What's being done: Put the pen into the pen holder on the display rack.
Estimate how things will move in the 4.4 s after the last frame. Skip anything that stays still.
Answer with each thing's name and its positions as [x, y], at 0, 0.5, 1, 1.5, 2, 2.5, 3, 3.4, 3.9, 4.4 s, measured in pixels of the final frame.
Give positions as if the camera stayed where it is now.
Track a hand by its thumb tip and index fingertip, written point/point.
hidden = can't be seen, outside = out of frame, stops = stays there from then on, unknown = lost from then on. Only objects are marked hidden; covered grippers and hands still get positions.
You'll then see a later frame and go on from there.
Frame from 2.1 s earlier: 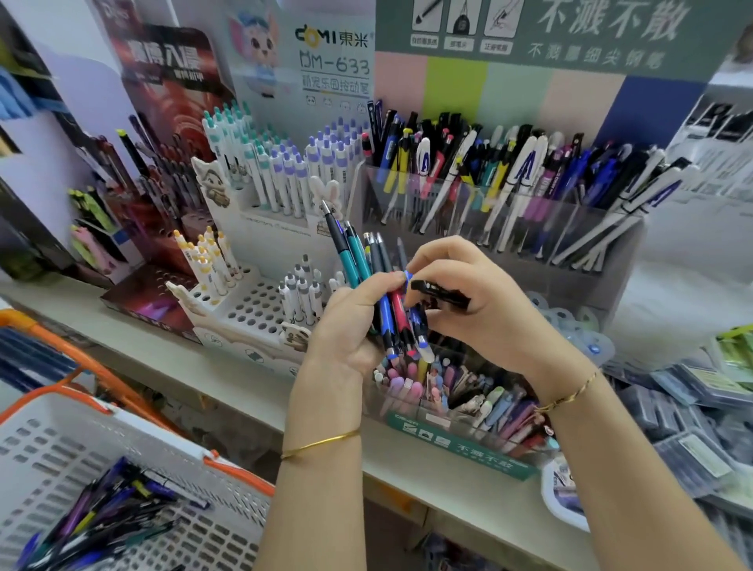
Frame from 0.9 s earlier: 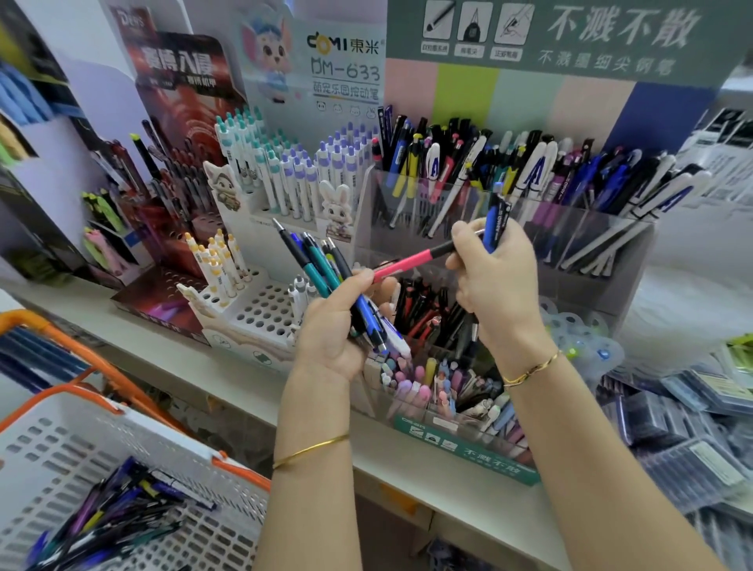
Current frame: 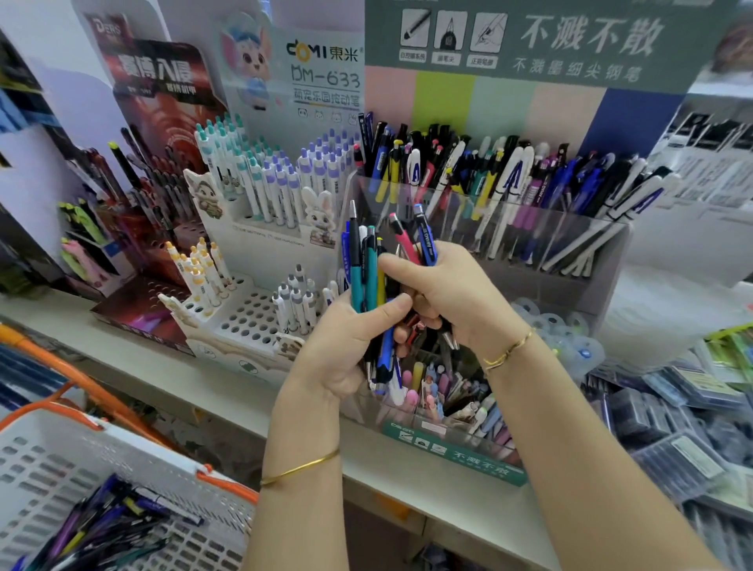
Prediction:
bunch of assorted pens: [371, 288] [329, 293] [327, 281] [321, 280] [349, 269] [356, 273] [376, 277] [373, 274] [385, 277] [400, 276]
pink and black pen: [407, 247] [478, 242] [398, 296] [399, 292] [453, 240] [448, 246] [435, 251] [440, 249] [468, 239] [456, 245]
blue pen with grey grip: [427, 244] [498, 236] [405, 283] [415, 280] [466, 234] [465, 235] [454, 243] [457, 243] [483, 234] [468, 239]
blue pen with grey grip: [386, 341] [399, 269] [383, 299] hidden hidden hidden hidden hidden hidden hidden
white pen with blue clip: hidden [373, 342] [363, 344] [360, 302] [404, 284] [416, 249] [424, 266] [429, 246] [472, 210] [446, 215]
lavender pen: hidden hidden hidden hidden hidden [376, 359] [391, 364] [387, 355] [396, 306] [413, 306]
teal and grey pen: [372, 273] hidden hidden hidden hidden [355, 261] [370, 263] [370, 260] [381, 257] [398, 259]
teal and grey pen: [356, 277] [302, 278] [309, 267] [294, 268] [338, 266] [341, 267] [359, 266] [359, 264] [369, 261] [385, 264]
yellow and black pen: [381, 283] [327, 275] [334, 265] [317, 261] [363, 263] [369, 261] [392, 260] [410, 261] [448, 268] [444, 262]
white pen with blue clip: hidden hidden hidden hidden hidden hidden [381, 266] [382, 268] [390, 254] [407, 254]
left hand: [411, 300]/[412, 299] [361, 275]/[356, 278] [360, 282]/[361, 277] [350, 266]/[357, 270] [375, 285]/[375, 282] [392, 279]/[399, 286] [405, 279]/[407, 281] [407, 276]/[415, 284] [412, 269]/[421, 280] [433, 280]/[448, 295]
right hand: [384, 256]/[404, 272] [444, 236]/[454, 247] [376, 316]/[397, 321] [374, 320]/[384, 312] [424, 269]/[439, 279] [410, 245]/[410, 256] [400, 260]/[402, 275] [404, 258]/[413, 269] [431, 250]/[445, 256] [412, 260]/[423, 277]

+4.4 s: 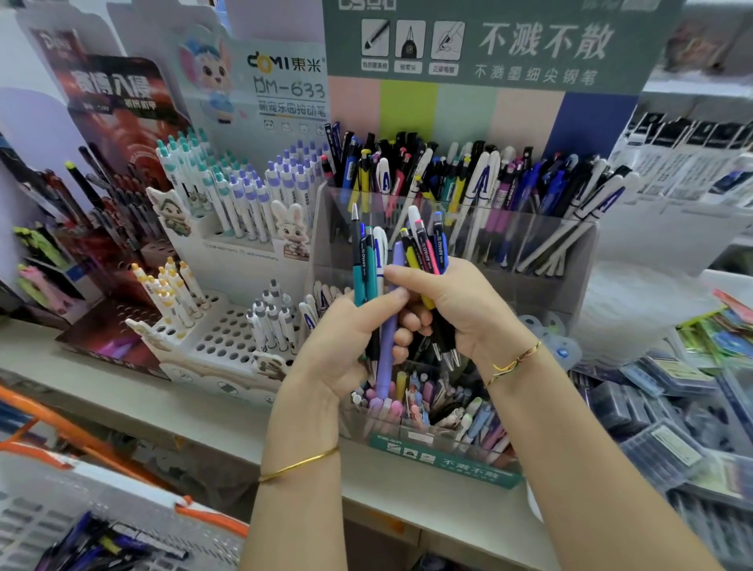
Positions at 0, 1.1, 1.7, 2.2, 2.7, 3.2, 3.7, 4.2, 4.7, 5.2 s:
bunch of assorted pens: [374, 288] [452, 276] [441, 280] [421, 285] [430, 285] [457, 281] [453, 282] [464, 283] stops
pink and black pen: [428, 253] [460, 247] [455, 245] [439, 249] [444, 249] [477, 234] hidden hidden hidden [488, 233]
lavender pen: [389, 318] [419, 311] [415, 331] [419, 328] [422, 324] [426, 321] [419, 321] [426, 316] [423, 319] [422, 323]
royal blue capped pen: hidden [374, 258] [398, 279] hidden hidden hidden hidden hidden hidden hidden
teal and grey pen: [371, 271] [354, 269] [382, 278] [394, 279] [405, 297] [439, 292] [438, 288] [452, 283] [445, 288] [442, 286]
teal and grey pen: [358, 277] [341, 275] [368, 278] [381, 282] [389, 282] [363, 288] [380, 306] [383, 290] [394, 289] [394, 287]
yellow and black pen: [418, 271] [445, 259] [440, 257] [426, 260] [431, 253] [464, 246] [461, 240] [482, 239] [478, 241] [475, 239]
white pen with blue clip: [380, 265] [413, 288] [422, 297] [417, 303] [417, 297] [450, 287] [448, 285] [462, 283] [456, 288] [453, 286]
left hand: [408, 290]/[423, 305] [388, 278]/[418, 292] [406, 287]/[427, 298] [418, 290]/[438, 298] [428, 286]/[446, 297] [396, 310]/[408, 311] [404, 338]/[393, 347] [378, 304]/[383, 286] [383, 298]/[391, 284] [386, 278]/[397, 285]
right hand: [386, 271]/[398, 287] [420, 246]/[426, 250] [406, 260]/[416, 252] [396, 260]/[402, 251] [394, 265]/[407, 257] [420, 246]/[427, 246] [417, 240]/[413, 237] [434, 242]/[436, 244] stops

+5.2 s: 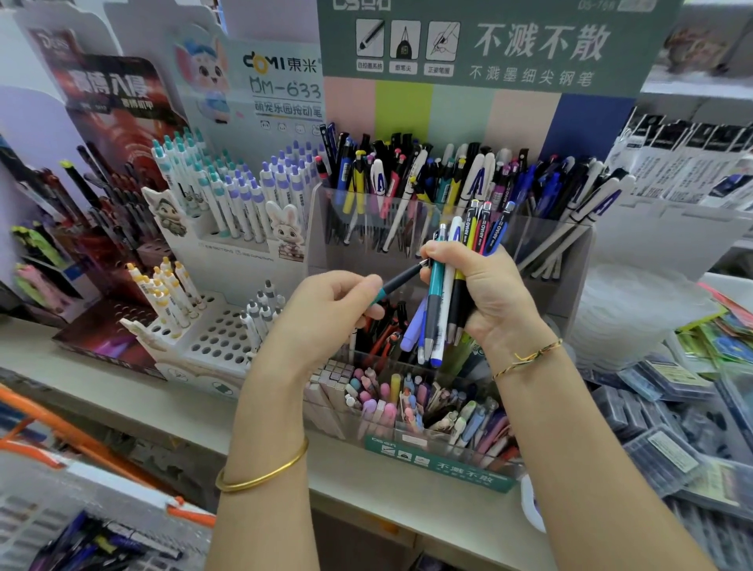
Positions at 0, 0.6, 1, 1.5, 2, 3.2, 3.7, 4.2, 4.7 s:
bunch of assorted pens: [453, 283] [449, 284] [447, 286] [443, 284] [443, 277] [454, 280] [453, 279] [456, 281] [424, 299]
pink and black pen: [481, 235] [478, 237] [477, 239] [480, 236] [478, 230] [492, 233] [496, 237] [491, 237] [421, 259]
lavender pen: [414, 326] [415, 332] [410, 328] [403, 323] [399, 318] hidden hidden hidden hidden
teal and grey pen: [435, 288] [431, 294] [427, 298] [426, 293] [422, 289] [430, 289] [429, 288] [433, 293] [415, 336]
teal and grey pen: [386, 290] [379, 284] [372, 290] [388, 278] [386, 277] [389, 289] [391, 282] [386, 283] [359, 268]
yellow and black pen: [468, 241] [465, 243] [463, 245] [465, 242] [465, 236] [475, 236] [480, 241] [474, 241] [410, 271]
white pen with blue clip: [446, 288] [442, 294] [439, 296] [438, 293] [436, 285] [443, 286] [442, 289] [444, 293] [424, 330]
left hand: [378, 281]/[388, 288] [369, 293]/[374, 284] [372, 299]/[371, 286] [378, 273]/[402, 279] [386, 288]/[388, 278] [381, 279]/[397, 290] [389, 285]/[384, 285] [373, 293]/[379, 281] [363, 249]/[352, 246]
right hand: [423, 247]/[429, 244] [416, 256]/[442, 240] [413, 259]/[449, 239] [413, 248]/[421, 242] [414, 247]/[423, 230] [421, 246]/[452, 232] [424, 247]/[458, 239] [426, 247]/[459, 237] [378, 305]/[398, 276]

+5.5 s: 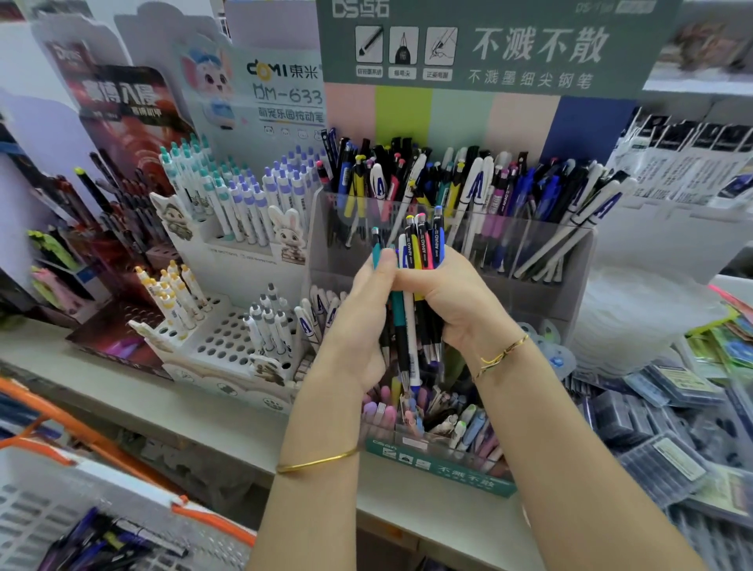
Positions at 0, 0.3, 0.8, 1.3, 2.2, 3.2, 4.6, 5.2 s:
bunch of assorted pens: [412, 294] [417, 299] [433, 306] [403, 291] [322, 255] [268, 234] [265, 256] [271, 253]
pink and black pen: [426, 250] [422, 243] [418, 259] [388, 242] [362, 251] [330, 234] [313, 238] [313, 238]
blue pen with grey grip: hidden hidden hidden hidden [329, 228] [295, 238] [332, 216] [331, 250]
blue pen with grey grip: hidden hidden hidden hidden hidden hidden [280, 240] [301, 252]
white pen with blue clip: hidden hidden hidden hidden [315, 219] [259, 202] [269, 227] [271, 227]
teal and grey pen: [378, 259] [383, 270] hidden hidden [302, 250] [244, 234] [248, 256] [253, 254]
yellow and black pen: [416, 257] hidden hidden hidden [319, 240] [267, 229] [270, 252] [273, 248]
white pen with blue clip: [409, 312] [416, 317] [438, 348] [390, 315] [312, 260] [257, 239] [260, 261] [263, 257]
left hand: [398, 249]/[394, 250] [432, 253]/[412, 268] [397, 257]/[457, 277] [364, 237]/[420, 256] [347, 239]/[351, 237] [294, 228]/[285, 229] [291, 256]/[275, 252] [294, 255]/[283, 244]
right hand: [377, 279]/[381, 262] [375, 262]/[391, 271] [394, 258]/[429, 280] [365, 240]/[400, 265] [342, 210]/[354, 223] [333, 224]/[344, 205] [335, 195]/[342, 188] [340, 231]/[347, 228]

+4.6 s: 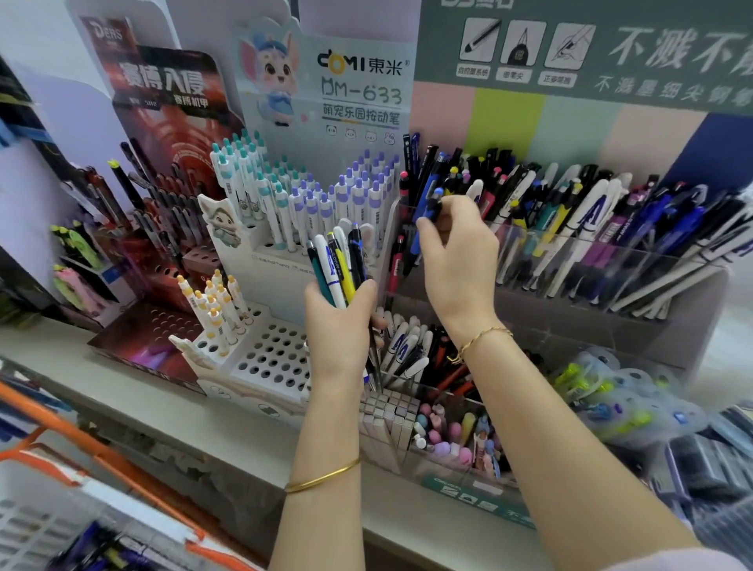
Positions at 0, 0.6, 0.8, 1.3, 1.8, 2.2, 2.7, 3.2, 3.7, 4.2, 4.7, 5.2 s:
bunch of assorted pens: [339, 277] [346, 274] [349, 274] [340, 273] [341, 272] [357, 272] [339, 280] [355, 283] [338, 282] [355, 283] [332, 282] [344, 282]
blue pen with grey grip: [421, 235] [405, 270] [405, 270] hidden hidden hidden hidden hidden hidden hidden hidden hidden
blue pen with grey grip: [356, 259] [379, 274] [382, 275] [405, 272] [405, 262] [405, 268] [405, 277] hidden hidden hidden hidden hidden
black pen: hidden [365, 274] [370, 294] [382, 342] [384, 343] [390, 315] [430, 222] hidden hidden hidden hidden hidden
white pen with blue clip: [346, 245] [345, 244] [351, 242] [351, 248] [355, 247] [372, 249] [352, 258] [385, 284] [426, 239] [402, 276] stops
lavender pen: hidden hidden hidden hidden hidden hidden hidden [375, 268] [356, 273] [378, 286] [419, 244] [400, 262]
teal and grey pen: [320, 277] [326, 274] [328, 271] [321, 273] [325, 272] [340, 269] [324, 277] hidden hidden hidden hidden hidden
yellow and black pen: [345, 273] [348, 268] [352, 266] [347, 271] [351, 270] [365, 269] [348, 278] [353, 275] [339, 279] [352, 276] [333, 275] [343, 277]
white pen with blue clip: [333, 283] [336, 278] [340, 278] [336, 280] [338, 278] [353, 276] [337, 283] [344, 289] [329, 288] [341, 286] [326, 287] [335, 287]
left hand: [368, 278]/[350, 272] [375, 278]/[358, 263] [377, 279]/[358, 259] [382, 290]/[356, 274] [378, 286]/[357, 267] [392, 285]/[369, 262] [372, 293]/[356, 282] [384, 288]/[382, 275] [361, 294]/[355, 277] [379, 290]/[375, 274] [361, 291]/[360, 282] [365, 295]/[368, 285]
right hand: [424, 212]/[429, 204] [415, 249]/[423, 246] [426, 249]/[424, 247] [419, 235]/[411, 240] [404, 249]/[415, 242] [396, 246]/[399, 275] [436, 184]/[437, 201] [393, 247]/[393, 258] [424, 215]/[435, 214] [409, 246]/[412, 257] [442, 205]/[435, 200] [408, 239]/[410, 232]

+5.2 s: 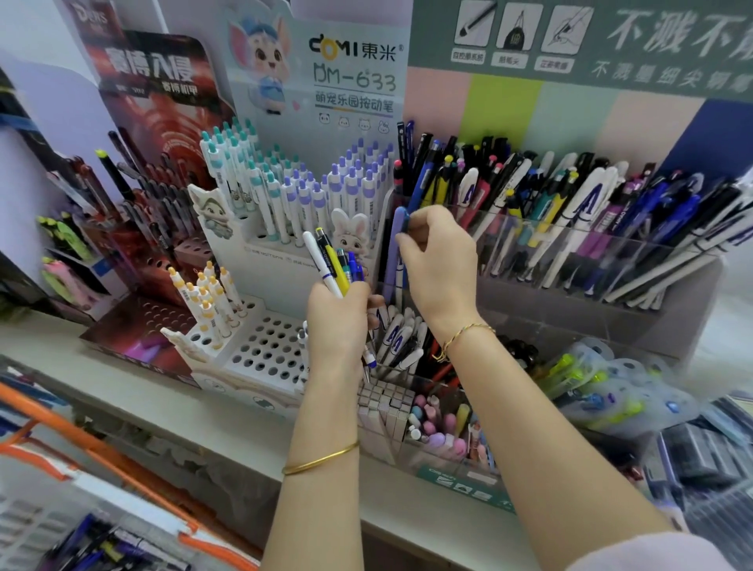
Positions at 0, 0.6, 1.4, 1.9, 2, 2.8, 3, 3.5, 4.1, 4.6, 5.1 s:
bunch of assorted pens: [338, 273] [357, 274] [354, 268] [376, 275] [377, 274] [367, 287] [373, 287] [345, 275] [373, 289] hidden hidden
royal blue capped pen: [355, 268] [374, 270] [397, 248] stops
teal and grey pen: hidden hidden hidden [403, 282] [405, 281] [406, 254] stops
teal and grey pen: hidden hidden hidden hidden hidden [373, 269] [389, 257] [434, 225] [419, 261] [413, 260] hidden
yellow and black pen: [337, 268] [363, 270] [359, 268] [381, 272] [383, 272] [363, 271] [375, 273] [350, 270] [380, 286] [444, 242] [418, 272]
white pen with blue clip: [328, 278] [350, 280] [349, 271] [372, 279] [375, 278] [366, 303] [374, 304] [346, 290] [370, 303] [362, 273] [368, 269]
left hand: [359, 286]/[361, 276] [391, 278]/[392, 270] [376, 278]/[381, 268] [401, 281]/[402, 279] [404, 282]/[407, 281] [391, 297]/[394, 293] [398, 290]/[403, 283] [366, 272]/[378, 262] [383, 282]/[401, 277] [373, 267]/[391, 259] [378, 269]/[396, 265]
right hand: [402, 229]/[404, 223] [387, 250]/[384, 255] [395, 231]/[406, 223] [397, 252]/[399, 277] [393, 265]/[391, 272] [415, 245]/[417, 236] [411, 242]/[403, 251] [445, 204]/[454, 193] [428, 245]/[440, 239] [456, 200]/[458, 210] [408, 251]/[429, 256]

